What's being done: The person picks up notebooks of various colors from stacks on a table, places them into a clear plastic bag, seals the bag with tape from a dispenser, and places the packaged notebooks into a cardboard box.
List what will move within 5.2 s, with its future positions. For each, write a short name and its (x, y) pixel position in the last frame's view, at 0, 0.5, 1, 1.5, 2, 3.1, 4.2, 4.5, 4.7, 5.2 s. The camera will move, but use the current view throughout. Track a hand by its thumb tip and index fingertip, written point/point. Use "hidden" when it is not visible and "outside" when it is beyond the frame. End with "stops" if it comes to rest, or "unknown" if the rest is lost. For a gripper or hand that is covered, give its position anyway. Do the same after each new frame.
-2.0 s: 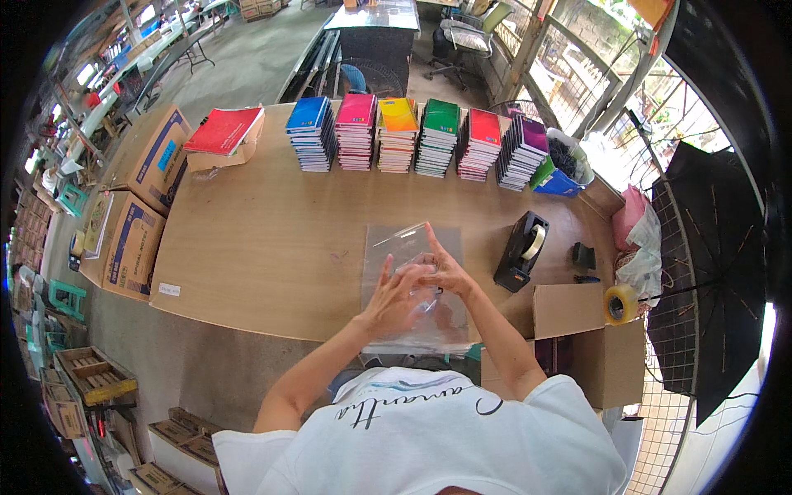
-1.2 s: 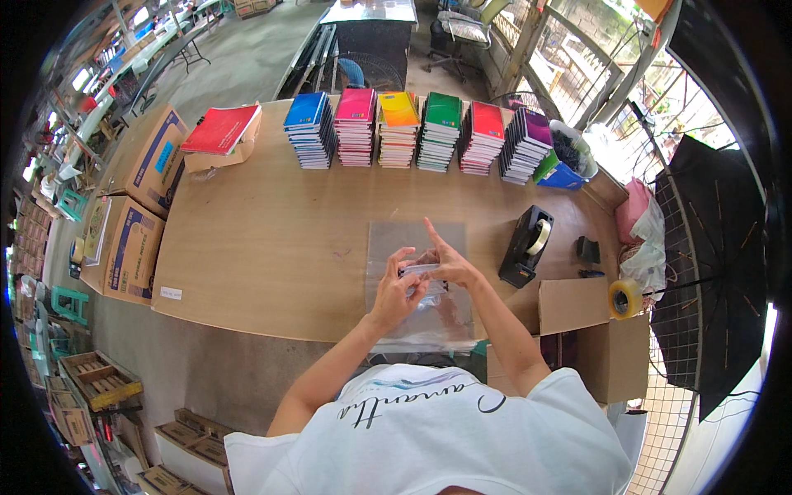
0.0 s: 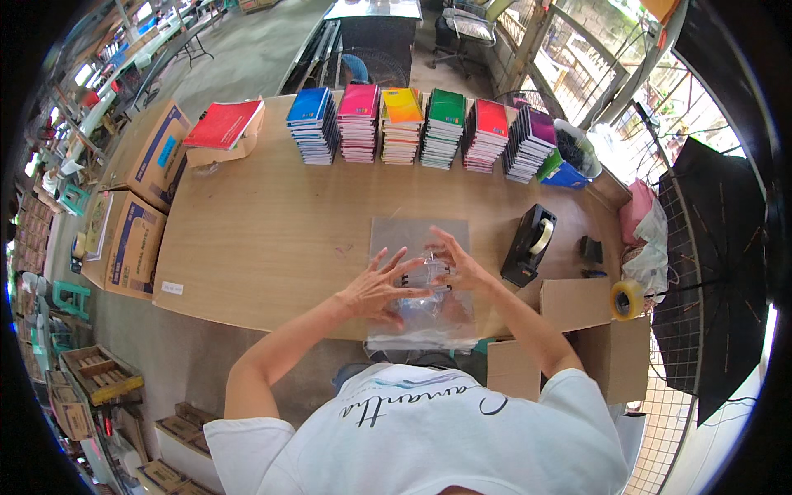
left hand: (399, 330)/(430, 296) (429, 258)/(429, 224) (428, 307)/(433, 274) (432, 312)/(427, 289) (432, 288)/(423, 277) (424, 287)/(424, 274) (427, 288)/(426, 287) (426, 291)/(426, 291) (426, 294)/(427, 289) (415, 288)/(414, 240)
right hand: (430, 283)/(429, 235) (423, 281)/(427, 229) (422, 279)/(428, 228) (423, 280)/(427, 230) (440, 289)/(442, 234) (434, 273)/(425, 246) (498, 278)/(495, 284) (443, 277)/(442, 287) (436, 291)/(440, 304) (428, 292)/(436, 296)

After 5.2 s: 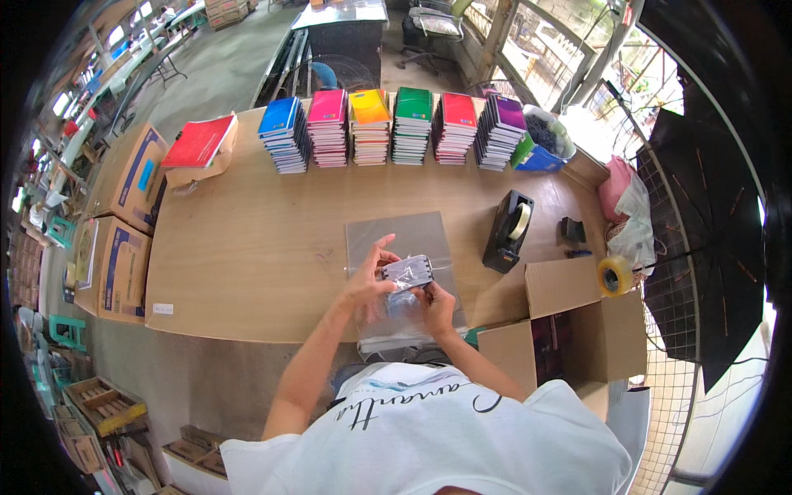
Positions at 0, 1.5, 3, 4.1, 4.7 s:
left hand: (398, 284)/(392, 238) (411, 299)/(399, 255) (419, 295)/(398, 272) (419, 292)/(413, 270) (423, 284)/(414, 281)
right hand: (412, 288)/(421, 291) (422, 302)/(421, 254) (449, 299)/(428, 293) (420, 277)/(421, 218) (428, 256)/(425, 230)

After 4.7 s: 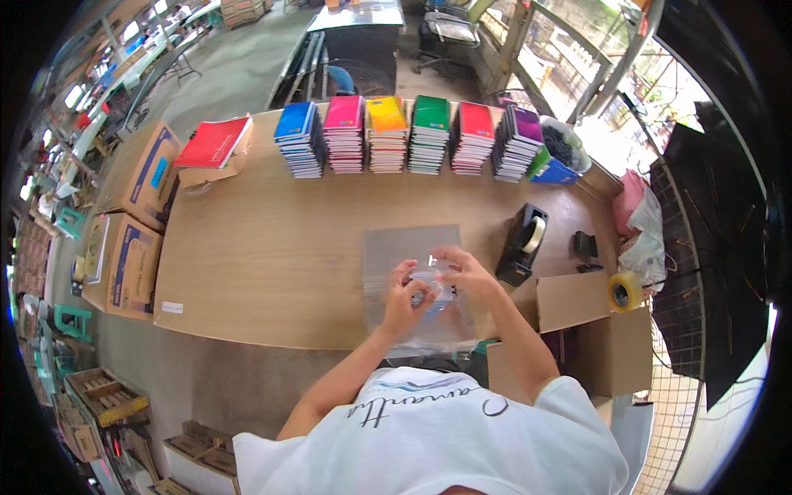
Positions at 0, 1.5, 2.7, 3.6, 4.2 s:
plastic-wrapped notebook bundle: (431, 290) (434, 284) (435, 293) (443, 305) (574, 387)
left hand: (436, 296)/(427, 292) (430, 285)/(431, 283) (431, 305)/(426, 262) (434, 320)/(427, 267) (392, 318)/(403, 287)
right hand: (441, 268)/(440, 242) (524, 260)/(525, 261) (442, 297)/(443, 311) (464, 281)/(449, 296) (574, 390)/(585, 379)

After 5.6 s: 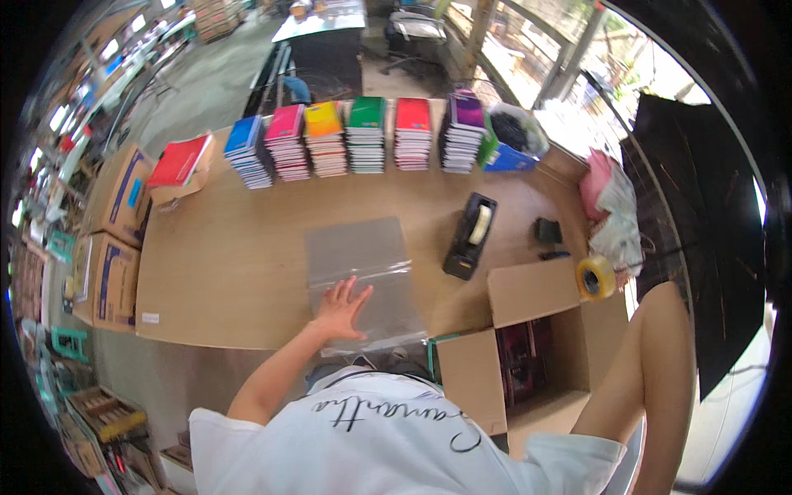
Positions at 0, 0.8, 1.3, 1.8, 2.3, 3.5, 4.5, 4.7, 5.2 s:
blue spiral notebooks: (243, 135) (243, 135) (243, 135) (251, 124) (286, 181) (305, 176) hidden hidden hidden
pink spiral notebooks: (285, 123) (285, 123) (285, 123) (285, 123) (285, 123) (300, 183) (335, 206) (337, 207) (368, 225)
yellow spiral notebooks: (323, 120) (323, 120) (323, 120) (323, 120) (323, 120) (345, 116) (321, 179) (324, 179) (346, 176)
green spiral notebooks: (366, 113) (366, 113) (366, 113) (366, 113) (366, 113) (366, 113) (388, 117) (387, 112) (350, 206)
left hand: (362, 338)/(369, 290) (345, 336)/(350, 294) (249, 151)/(235, 145) (247, 139)/(216, 133) (266, 179)/(280, 178) (280, 172)/(292, 169) (314, 187)/(325, 184) (318, 184)/(329, 183) (340, 201)/(358, 202)
right hand: outside (412, 348)/(400, 324) (299, 167)/(304, 164) (256, 124)/(269, 107) (346, 124)/(350, 109) (351, 112)/(367, 100) (400, 118)/(413, 109) (393, 114)/(402, 101) (391, 138)/(391, 134)

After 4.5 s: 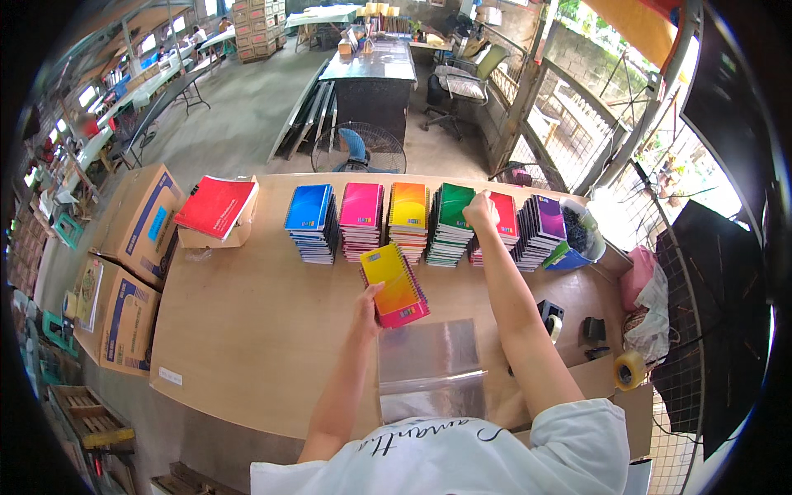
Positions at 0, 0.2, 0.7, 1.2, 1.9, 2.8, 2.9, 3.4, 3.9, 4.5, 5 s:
blue spiral notebooks: hidden hidden hidden hidden hidden hidden hidden (446, 367) (501, 397) (432, 379) (432, 379)
pink spiral notebooks: (402, 307) (405, 308) (443, 333) (438, 326) (447, 326) hidden hidden hidden (497, 392) hidden hidden
yellow spiral notebooks: (390, 277) (394, 278) (422, 280) hidden hidden hidden hidden hidden (493, 387) hidden hidden
green spiral notebooks: (455, 207) (459, 204) (424, 313) (422, 302) (428, 300) (454, 301) (447, 297) (458, 328) (489, 385) hidden hidden
red spiral notebooks: (504, 214) (504, 214) (504, 214) (494, 212) (490, 229) (435, 307) (429, 307) (438, 341) (484, 381) hidden hidden
purple spiral notebooks: (551, 218) (551, 218) (551, 218) (551, 218) (551, 218) (551, 208) (540, 196) (444, 370) (478, 376) hidden hidden
left hand: (379, 284)/(388, 278) (385, 281)/(393, 278) (412, 305)/(427, 304) (415, 298)/(425, 295) (414, 293)/(426, 291) (432, 305)/(437, 300) (426, 303)/(431, 299) (443, 368)/(449, 347) (412, 409)/(412, 374) (435, 395)/(416, 340) (436, 390)/(419, 347)
right hand: (469, 210)/(482, 200) (467, 209)/(474, 193) (466, 238)/(465, 232) (485, 234)/(501, 212) (496, 269)/(494, 249) (558, 209)/(562, 199) (547, 222)/(547, 201) (498, 356)/(482, 333) (505, 406)/(497, 383) (432, 393)/(458, 339) (436, 395)/(453, 345)

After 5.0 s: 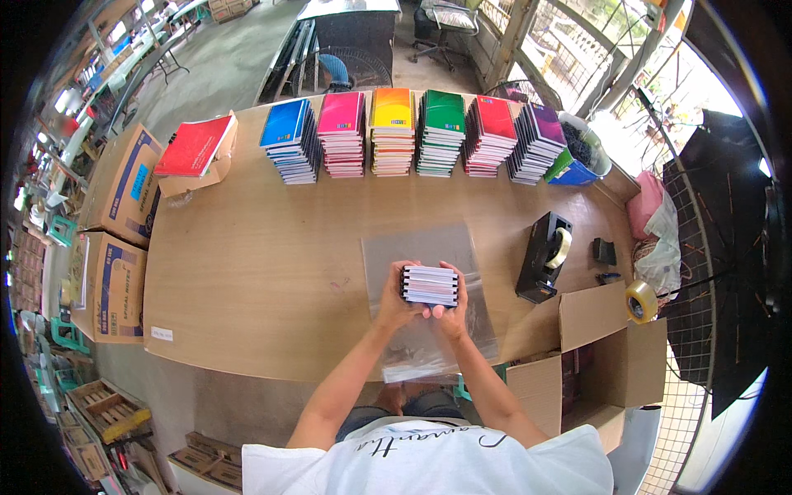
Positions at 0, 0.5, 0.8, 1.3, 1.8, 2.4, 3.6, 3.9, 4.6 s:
blue spiral notebooks: (429, 297) (428, 293) (426, 297) (456, 293) (432, 293) (427, 293) (423, 297) stops
left hand: (436, 310)/(413, 262) (430, 306)/(414, 266) (429, 313)/(414, 269) (417, 329)/(395, 294) (401, 350)/(388, 316) (400, 360)/(387, 323) (399, 361)/(385, 323) (399, 360)/(388, 327) (393, 340)/(396, 323)
right hand: (434, 315)/(452, 258) (417, 321)/(453, 245) (427, 308)/(443, 262) (447, 282)/(452, 266) (409, 294)/(422, 271) (406, 299)/(414, 273) (402, 303)/(415, 275) (405, 296)/(414, 269) (460, 332)/(460, 325)

